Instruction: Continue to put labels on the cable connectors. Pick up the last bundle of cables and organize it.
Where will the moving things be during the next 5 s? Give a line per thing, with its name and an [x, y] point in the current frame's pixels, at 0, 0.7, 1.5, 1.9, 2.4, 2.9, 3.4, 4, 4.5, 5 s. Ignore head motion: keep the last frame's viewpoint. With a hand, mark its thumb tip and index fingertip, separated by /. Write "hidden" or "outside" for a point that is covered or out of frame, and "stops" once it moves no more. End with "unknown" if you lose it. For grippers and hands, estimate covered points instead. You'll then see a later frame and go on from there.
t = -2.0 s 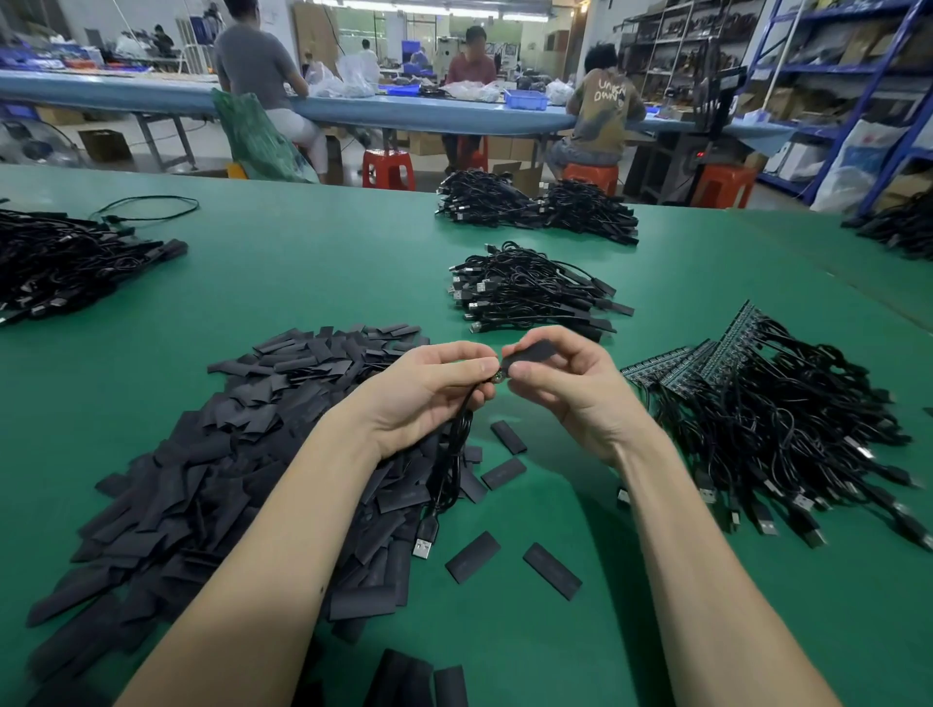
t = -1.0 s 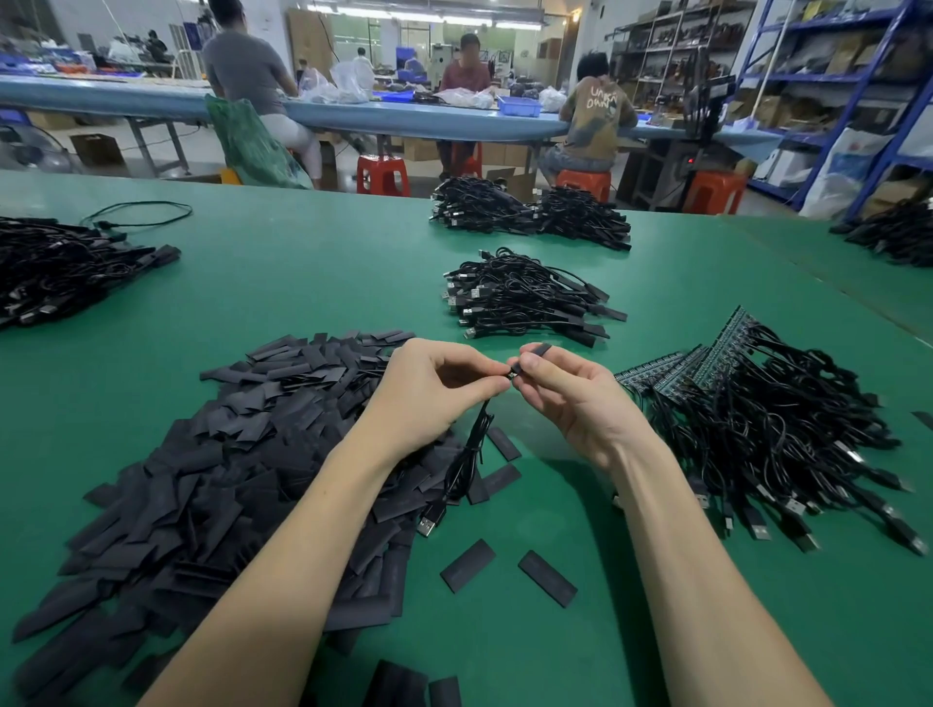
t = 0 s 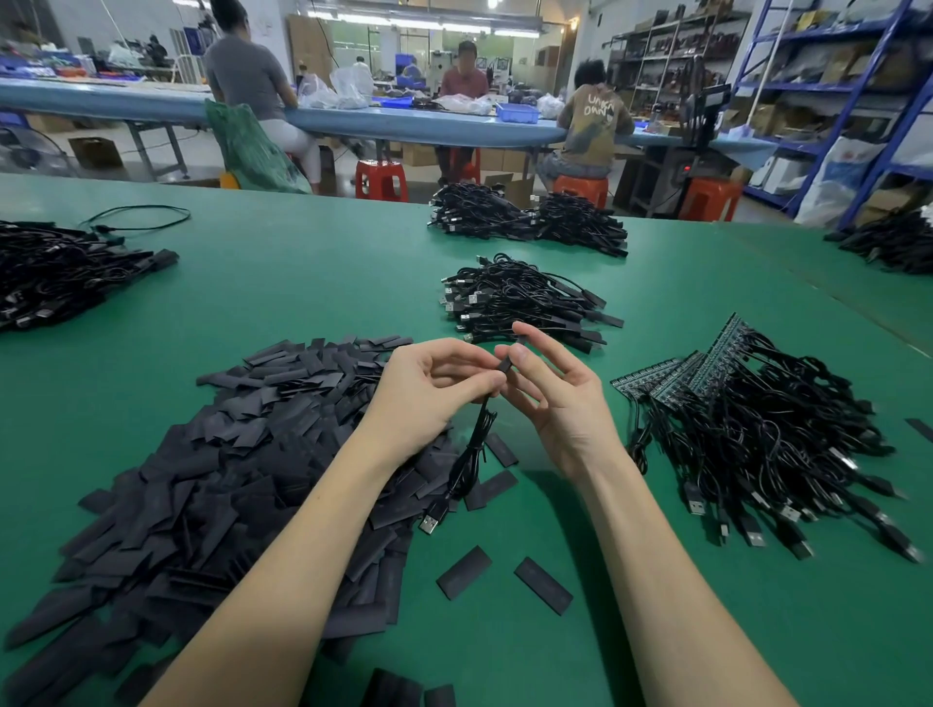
coiled black USB cable: [468, 459] [513, 425] [527, 273] [542, 284] hidden hidden hidden hidden hidden hidden
flat black label sleeve: [507, 363] [553, 346] [573, 257] [602, 295] hidden hidden hidden hidden hidden hidden
circuit board strip with USB cables: [646, 378] [646, 378] [646, 378] [646, 378] [637, 456] [690, 379] [643, 305] [589, 365] [590, 372] [572, 375]
circuit board strip with USB cables: [720, 356] [720, 356] [720, 356] [720, 356] [720, 356] [720, 356] [725, 327] [692, 338] stops
left hand: [504, 381]/[499, 365] [533, 431]/[519, 395] [507, 262]/[521, 264] [534, 298]/[539, 287] [710, 361]/[693, 372] [707, 356]/[709, 356] [618, 308]/[625, 309] [664, 339]/[632, 346] [677, 354]/[652, 359] [645, 367]/[633, 372]
right hand: [511, 349]/[509, 324] [560, 334]/[561, 321] [536, 371]/[533, 385] [537, 379]/[529, 391] [646, 390]/[636, 399] [784, 365]/[772, 360] [786, 292]/[782, 298] [697, 341]/[705, 371] [706, 343]/[738, 335] [729, 329]/[740, 323]

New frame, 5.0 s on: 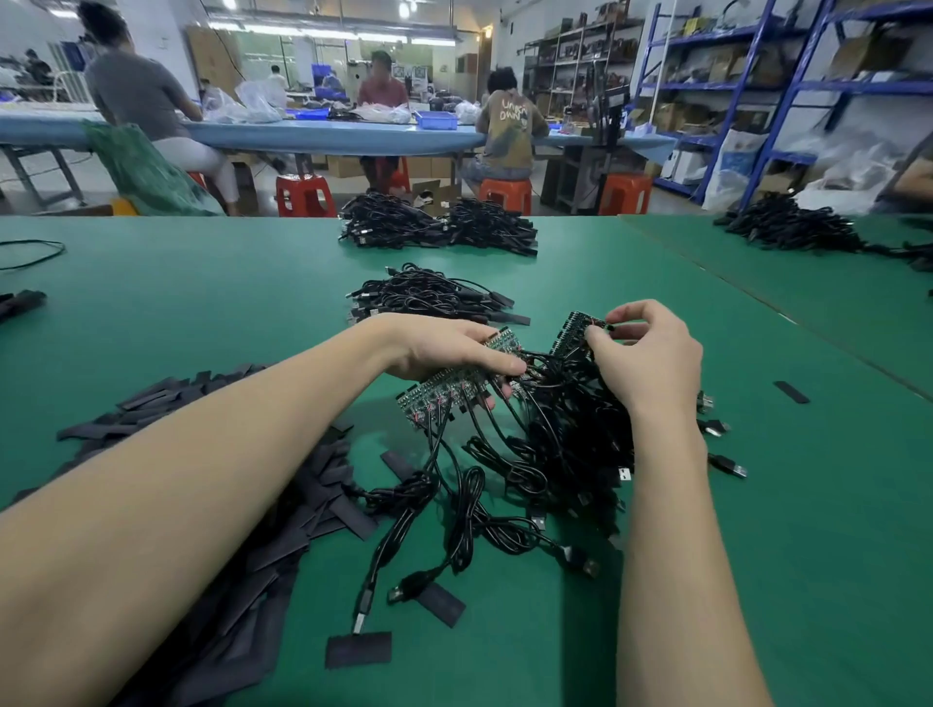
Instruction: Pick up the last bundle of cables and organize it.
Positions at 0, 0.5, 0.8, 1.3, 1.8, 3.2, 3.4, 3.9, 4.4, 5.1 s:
circuit board strip with USB cables: [458, 383] [454, 379] [454, 363] [437, 372] [439, 371] [431, 375] [426, 387] [404, 445] stops
circuit board strip with USB cables: [579, 337] [579, 335] [579, 331] [577, 324] [561, 343] [571, 330] stops
coiled black USB cable: hidden hidden hidden hidden hidden [548, 358] [551, 346] [538, 364] [547, 391] [529, 459]
left hand: [525, 368]/[518, 373] [516, 332]/[512, 345] [509, 312]/[509, 329] [503, 324]/[507, 344] [495, 317]/[499, 334] [504, 324]/[509, 348] [503, 339]/[505, 361] [513, 386]/[507, 380] [554, 370]/[544, 385] [522, 441]/[513, 451]
right hand: [597, 323]/[608, 316] [575, 357]/[621, 317] [560, 373]/[564, 358] [534, 341]/[539, 345] [516, 354]/[521, 335] [537, 357]/[574, 352] [540, 352]/[559, 331] [554, 363]/[553, 349] [560, 375]/[560, 358] [548, 343]/[556, 367]

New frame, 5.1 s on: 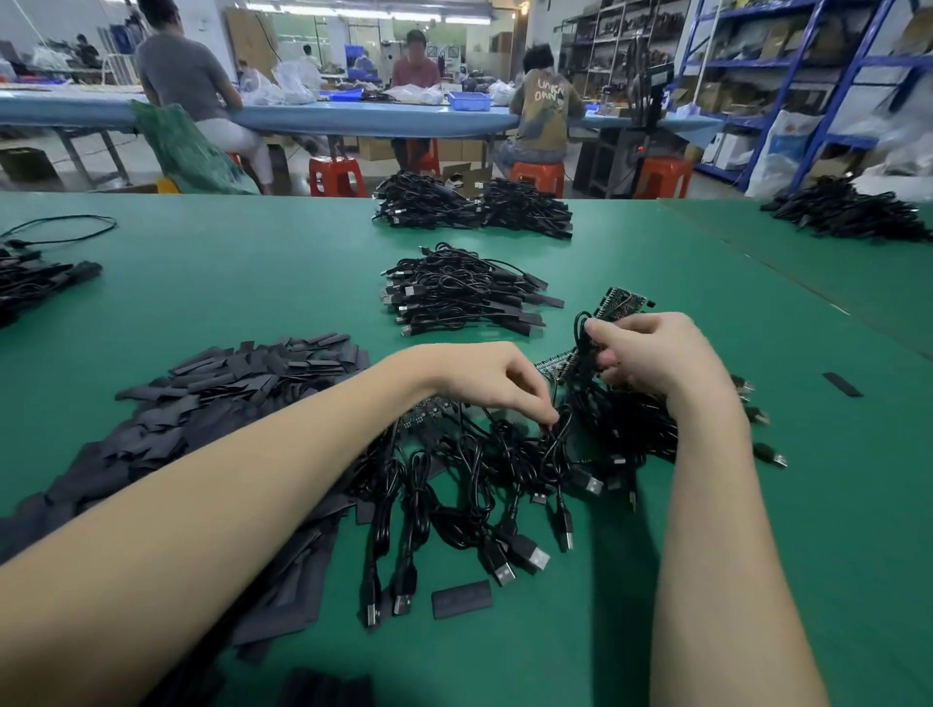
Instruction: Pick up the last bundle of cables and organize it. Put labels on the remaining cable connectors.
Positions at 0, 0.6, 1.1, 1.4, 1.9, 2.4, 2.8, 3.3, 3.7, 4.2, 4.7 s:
circuit board strip with USB cables: [437, 411] [437, 411] [434, 401] [421, 409] [410, 417] [414, 428] [408, 436] stops
coiled black USB cable: [561, 437] [559, 450] [566, 447] [558, 452] [558, 461] [555, 477] [538, 448] [485, 429] [443, 458] [440, 457] [427, 454]
flat black label sleeve: hidden hidden hidden hidden hidden hidden hidden hidden [421, 391] [424, 361] [428, 352]
left hand: [557, 417]/[547, 427] [499, 388]/[491, 378] [489, 354]/[500, 346] [457, 381]/[453, 375] [473, 378]/[470, 384] [481, 381]/[482, 388] [482, 372]/[482, 365] [439, 353]/[437, 344] [383, 337]/[378, 336] [398, 349]/[399, 347] [412, 349]/[416, 343]
right hand: [587, 320]/[593, 346] [579, 351]/[599, 318] [518, 308]/[514, 306] [460, 373]/[466, 374] [461, 367]/[472, 370] [481, 359]/[484, 362] [473, 285]/[490, 293] [420, 300]/[420, 329] [423, 393]/[440, 392] [432, 361]/[427, 369] [418, 363]/[425, 349]

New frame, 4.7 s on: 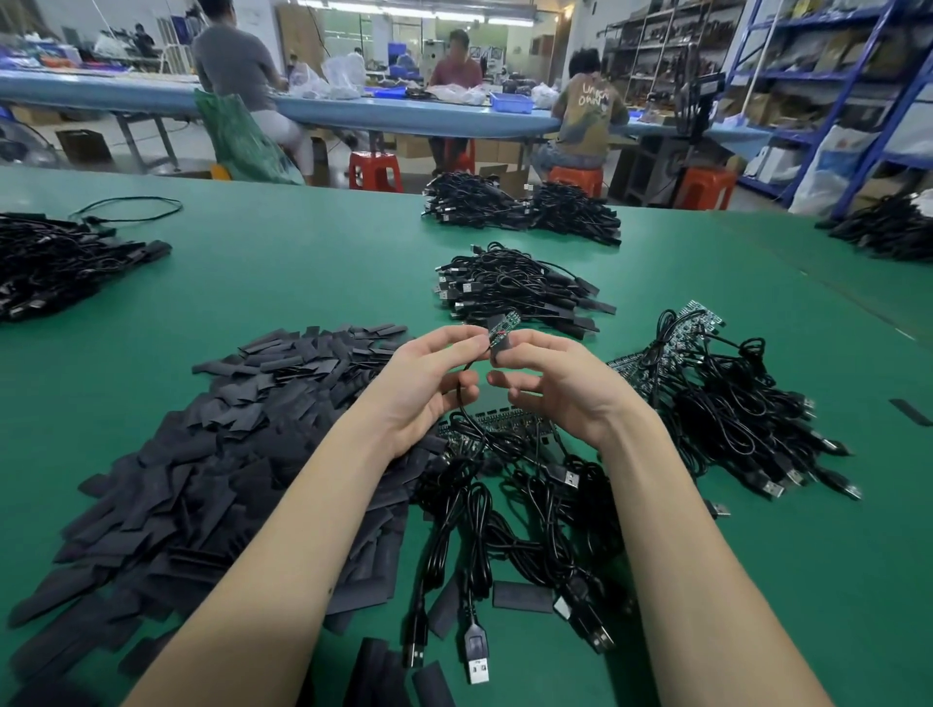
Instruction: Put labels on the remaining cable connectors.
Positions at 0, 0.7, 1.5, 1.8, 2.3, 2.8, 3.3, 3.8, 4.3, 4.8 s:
coiled black USB cable: [499, 448] [501, 445] [496, 443] [494, 439] [495, 427] [494, 429] [495, 436] [499, 429] [497, 431] [504, 425]
flat black label sleeve: [499, 348] [557, 304] [554, 326] [553, 333] [540, 325] [525, 329] [526, 330] [510, 321] [513, 321] [521, 316]
left hand: [487, 344]/[492, 339] [490, 343]/[497, 340] [497, 359]/[503, 358] [499, 358]/[505, 358] [498, 347]/[499, 341] [501, 354]/[500, 347] [508, 354]/[501, 345] [505, 341]/[498, 335] [504, 341]/[498, 334] [511, 338]/[502, 329]
right hand: [492, 358]/[500, 344] [548, 310]/[547, 296] [543, 342]/[540, 318] [543, 353]/[542, 325] [533, 330]/[527, 320] [515, 330]/[512, 332] [516, 335]/[507, 338] [513, 311]/[517, 288] [516, 308]/[518, 295] [529, 302]/[532, 295]

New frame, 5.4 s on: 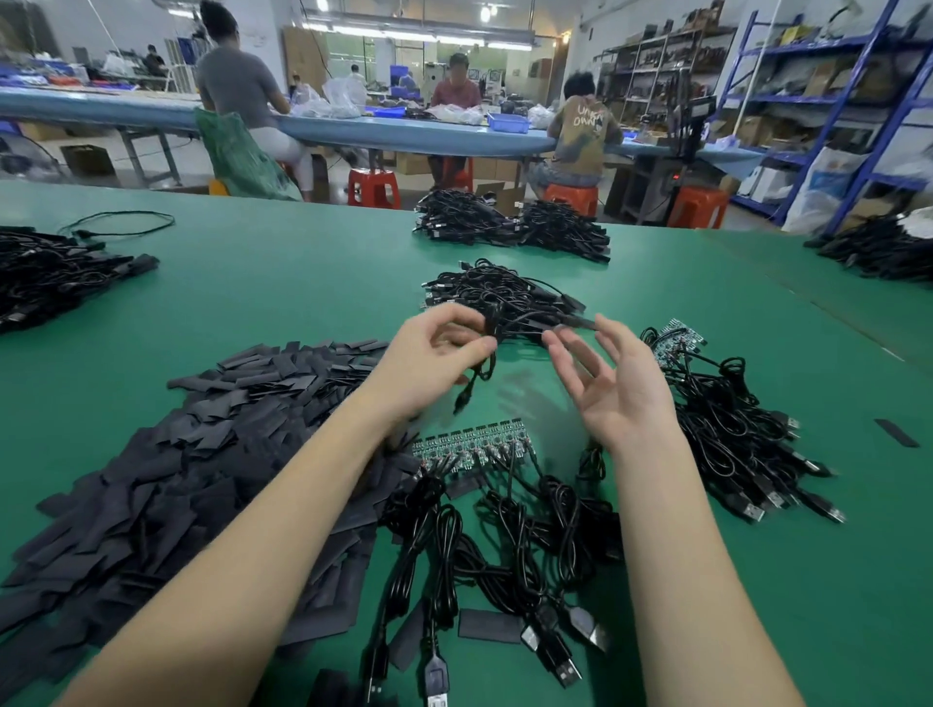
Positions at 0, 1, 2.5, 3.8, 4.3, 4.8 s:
flat black label sleeve: hidden hidden hidden [521, 331] [525, 334] [526, 358]
left hand: [494, 342]/[489, 329] [480, 354]/[479, 357] [494, 382]/[489, 373] [496, 387]/[504, 383] [502, 390]/[506, 385] [509, 396]/[503, 382]
right hand: [583, 321]/[584, 328] [509, 381]/[509, 397] [493, 313]/[501, 309] [515, 326]/[515, 323] [516, 336]/[519, 323] [523, 350]/[515, 352]

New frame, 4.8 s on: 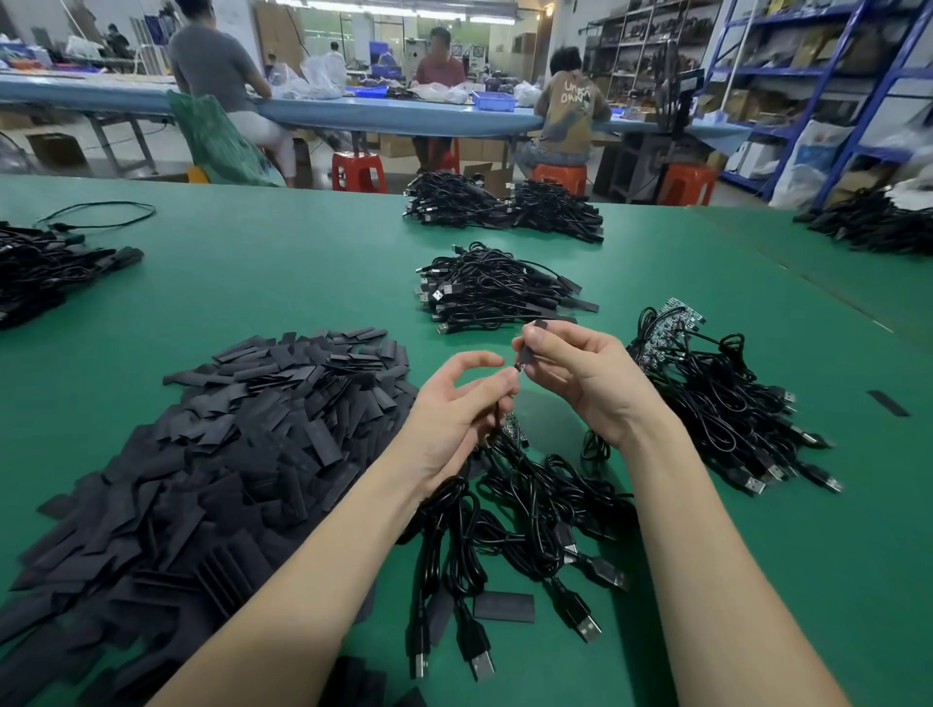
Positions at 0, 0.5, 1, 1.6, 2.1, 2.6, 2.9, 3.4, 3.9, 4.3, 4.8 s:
coiled black USB cable: [522, 474] [514, 478] [515, 476] [515, 476] [517, 475] [517, 477] [518, 477] [549, 406] [511, 266] [513, 263] hidden
flat black label sleeve: [531, 343] [521, 354] [535, 352] [531, 361] [513, 361] [515, 364] [513, 360] [563, 302] [566, 206] [573, 280] hidden
left hand: [514, 380]/[507, 367] [513, 389]/[510, 384] [516, 389]/[512, 384] [518, 395]/[515, 385] [512, 386]/[502, 379] [517, 387]/[503, 381] [515, 387]/[503, 378] [536, 389]/[532, 367] [507, 289]/[499, 264] [482, 255]/[498, 258] [500, 330]/[506, 327]
right hand: [527, 335]/[519, 336] [514, 341]/[513, 346] [527, 349]/[517, 349] [521, 367]/[513, 364] [509, 347]/[507, 329] [512, 350]/[511, 333] [508, 349]/[506, 331] [564, 288]/[570, 276] [518, 359]/[513, 376] [511, 366]/[508, 389] [508, 379]/[506, 393]

